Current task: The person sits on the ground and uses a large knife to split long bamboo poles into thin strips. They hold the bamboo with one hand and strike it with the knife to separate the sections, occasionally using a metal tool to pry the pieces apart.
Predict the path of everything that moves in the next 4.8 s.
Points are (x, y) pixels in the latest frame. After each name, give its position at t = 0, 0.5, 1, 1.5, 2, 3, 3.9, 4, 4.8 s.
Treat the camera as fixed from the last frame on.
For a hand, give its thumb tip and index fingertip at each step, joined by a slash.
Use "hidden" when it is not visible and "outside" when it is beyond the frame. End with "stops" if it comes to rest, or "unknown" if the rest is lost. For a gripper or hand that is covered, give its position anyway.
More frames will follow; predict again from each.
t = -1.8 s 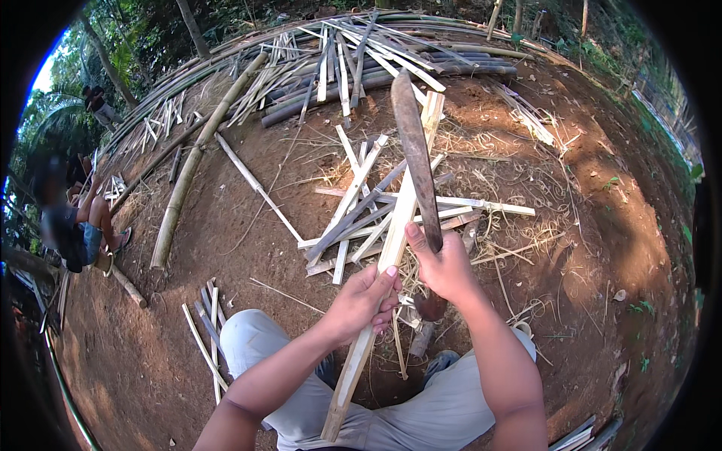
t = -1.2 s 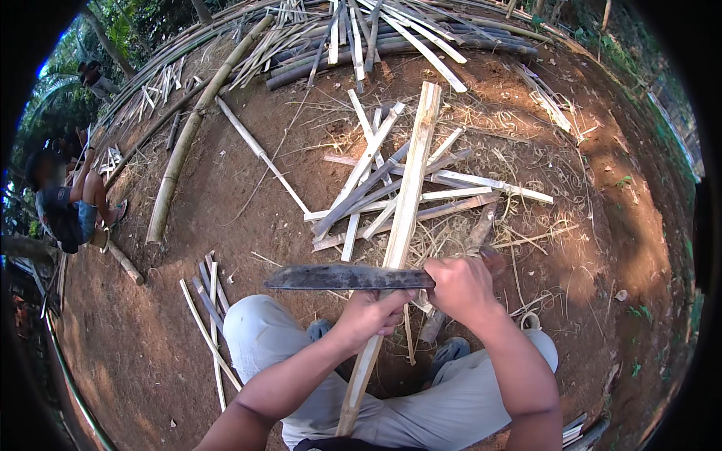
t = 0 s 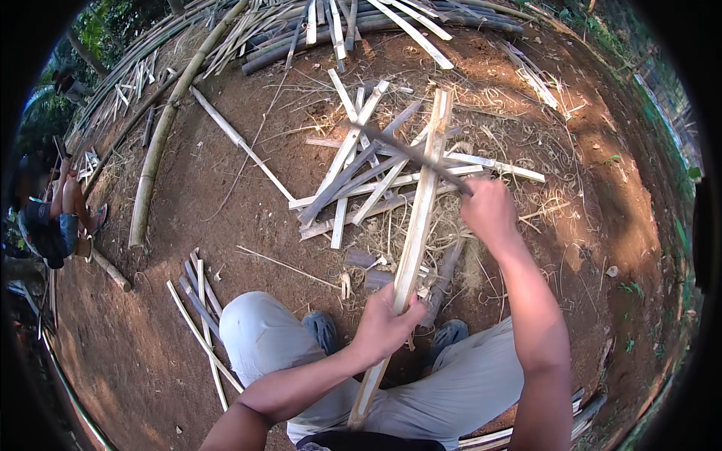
split bamboo strip: (412, 255) (420, 260) (415, 262) (421, 270) (434, 282) (408, 268) (435, 284) (449, 285) (425, 260)
machete with curved wooden handle: (426, 163) (421, 221) (420, 202) (407, 234) (492, 148) (405, 223) (487, 164) (509, 171) (506, 155)
left hand: (423, 297)/(410, 299) (429, 302)/(415, 303) (429, 304)/(418, 304) (433, 318)/(422, 317) (436, 325)/(426, 321) (428, 305)/(411, 313) (437, 330)/(420, 339) (444, 337)/(427, 345) (405, 256)/(431, 299)
right hand: (472, 191)/(469, 199) (467, 218)/(469, 223) (468, 221)/(469, 227) (476, 210)/(472, 220) (507, 175)/(506, 173) (452, 234)/(452, 237) (503, 188)/(498, 188) (513, 184)/(510, 183) (494, 187)/(504, 200)

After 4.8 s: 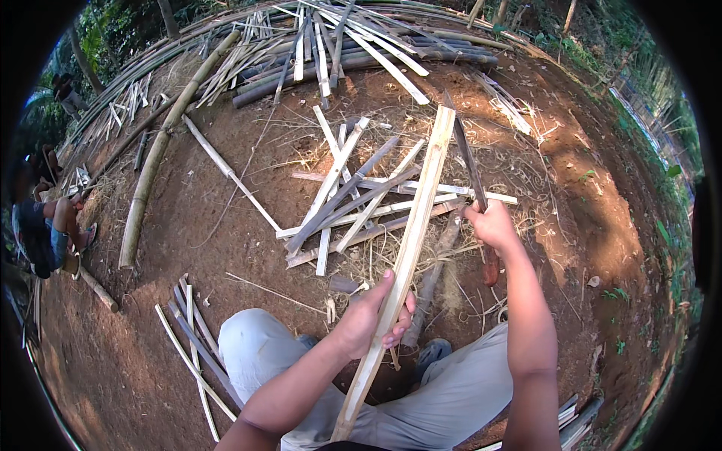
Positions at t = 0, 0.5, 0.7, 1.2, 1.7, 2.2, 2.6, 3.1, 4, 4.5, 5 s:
split bamboo strip: (404, 274) (395, 270) (394, 272) (392, 281) (390, 278) (390, 278) (390, 278) (393, 272) (384, 255) (389, 261) (428, 265)
machete with curved wooden handle: (475, 180) (456, 197) (438, 196) (444, 183) (419, 196) (414, 198) (439, 190) (400, 207) (357, 285) (379, 211) (475, 114)
left hand: (386, 271)/(411, 308) (380, 262)/(410, 290) (379, 262)/(409, 289) (381, 262)/(405, 293) (377, 260)/(403, 291) (376, 260)/(402, 289) (381, 267)/(400, 285) (387, 267)/(396, 273) (374, 273)/(388, 275) (380, 283)/(392, 282) (408, 300)/(419, 299)
right hand: (465, 210)/(475, 221) (429, 233)/(432, 241) (410, 255)/(417, 258) (417, 248)/(425, 250) (406, 266)/(417, 270) (406, 265)/(414, 267) (421, 240)/(425, 246) (406, 250)/(419, 265) (384, 299)/(418, 273) (410, 232)/(437, 230) (477, 142)/(483, 178)

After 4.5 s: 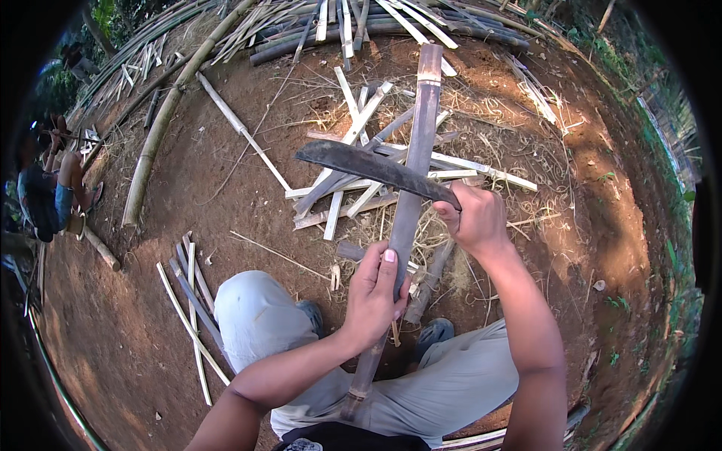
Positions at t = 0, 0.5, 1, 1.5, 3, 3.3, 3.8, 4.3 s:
split bamboo strip: (404, 230) (445, 240) (432, 227) (455, 234) (391, 196) (401, 211) (392, 202) (425, 191)
machete with curved wooden handle: (397, 176) (509, 88) (489, 129) (534, 155) (362, 205) (384, 175) (500, 131) (493, 136)
left hand: (392, 253)/(404, 253) (420, 276)/(431, 276) (411, 262)/(425, 267) (414, 285)/(427, 305) (375, 252)/(396, 278) (383, 261)/(400, 287) (384, 238)/(400, 263) (408, 255)/(411, 282)
right hand: (430, 201)/(457, 204) (509, 116)/(510, 156) (499, 164)/(495, 199) (490, 174)/(484, 191) (423, 227)/(428, 229) (433, 210)/(432, 211) (476, 174)/(489, 186) (470, 152)/(449, 165)

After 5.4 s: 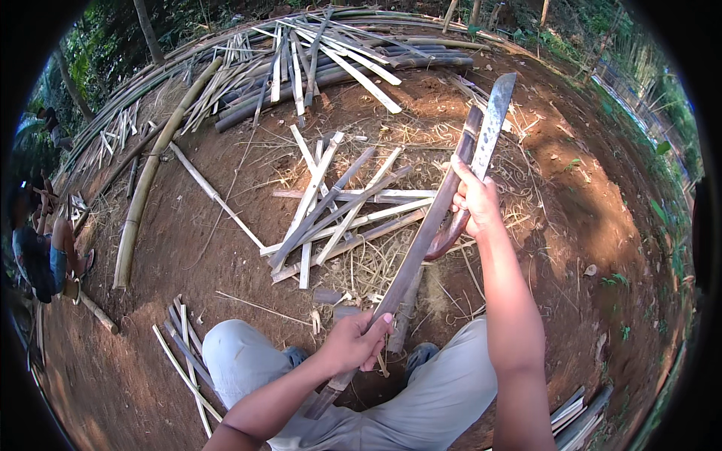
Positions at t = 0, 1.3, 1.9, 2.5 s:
split bamboo strip: (411, 265) (364, 248) (373, 264) (408, 273)
machete with curved wooden handle: (482, 160) (355, 222) (365, 197) (408, 190)
left hand: (386, 315)/(386, 336) (366, 258)/(369, 283) (378, 275)/(370, 294) (400, 288)/(403, 305)
right hand: (458, 157)/(451, 171) (417, 219)/(413, 218) (422, 193)/(423, 200) (447, 202)/(446, 202)

